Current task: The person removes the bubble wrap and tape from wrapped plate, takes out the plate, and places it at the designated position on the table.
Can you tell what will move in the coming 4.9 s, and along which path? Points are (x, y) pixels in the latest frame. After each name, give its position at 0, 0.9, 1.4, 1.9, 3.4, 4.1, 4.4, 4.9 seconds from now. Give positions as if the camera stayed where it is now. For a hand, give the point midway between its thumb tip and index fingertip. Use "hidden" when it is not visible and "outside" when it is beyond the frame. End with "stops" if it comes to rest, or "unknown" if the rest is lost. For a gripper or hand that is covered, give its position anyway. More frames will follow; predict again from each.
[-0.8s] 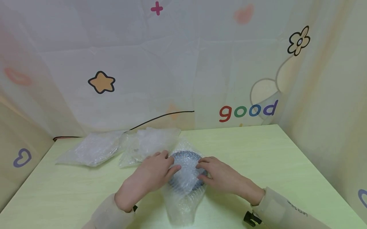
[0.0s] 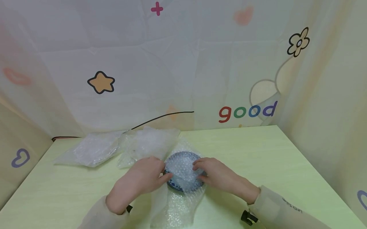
clear bubble wrap sheet: (180, 183) (176, 183) (173, 183) stops
left hand: (169, 174) (163, 177) (157, 176) (157, 179) (160, 178) stops
right hand: (197, 171) (197, 172) (197, 172) (197, 172) (197, 171) (195, 163) (196, 159) (199, 154)

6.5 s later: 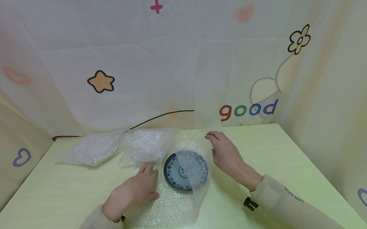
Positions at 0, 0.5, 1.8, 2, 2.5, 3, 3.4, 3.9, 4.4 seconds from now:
right hand: (210, 141) (211, 146) (207, 148) (207, 151) (207, 155) (210, 161) (212, 162) (212, 163) (214, 167)

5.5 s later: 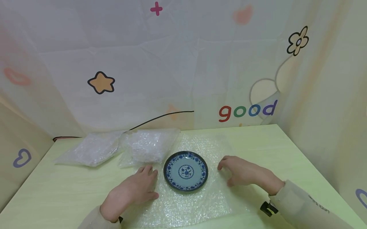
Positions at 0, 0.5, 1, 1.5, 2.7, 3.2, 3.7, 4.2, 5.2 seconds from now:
blue patterned plate: (186, 171) (186, 171) (186, 171) (186, 171) (188, 171) (195, 168) (209, 157) (221, 148) (245, 142)
right hand: (222, 174) (222, 174) (217, 169) (208, 163) (205, 159) (212, 156) (226, 150) (238, 145) (259, 144)

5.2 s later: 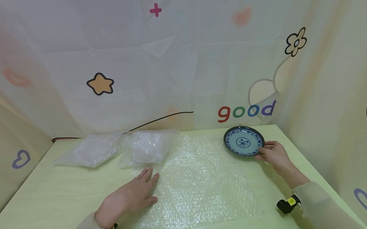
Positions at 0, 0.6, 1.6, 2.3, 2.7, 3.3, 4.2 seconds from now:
blue patterned plate: (244, 142) (252, 141) stops
right hand: (258, 144) (266, 144) (268, 144) (268, 145) (267, 146) (265, 144) (241, 149)

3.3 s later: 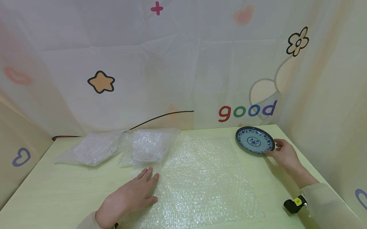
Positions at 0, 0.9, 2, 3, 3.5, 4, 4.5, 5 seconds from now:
right hand: (267, 144) (242, 150) (218, 172) (218, 179) unknown

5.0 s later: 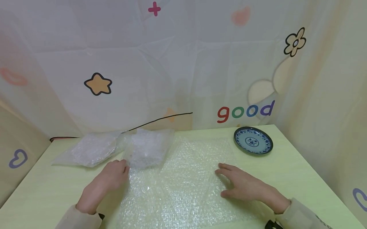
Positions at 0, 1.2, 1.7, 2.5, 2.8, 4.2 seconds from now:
bubble-wrapped white dish: (146, 149) (144, 152) (142, 153) (136, 156) (136, 156) (130, 160)
left hand: (132, 166) (133, 150) (133, 156) (123, 148) (124, 147) (119, 147)

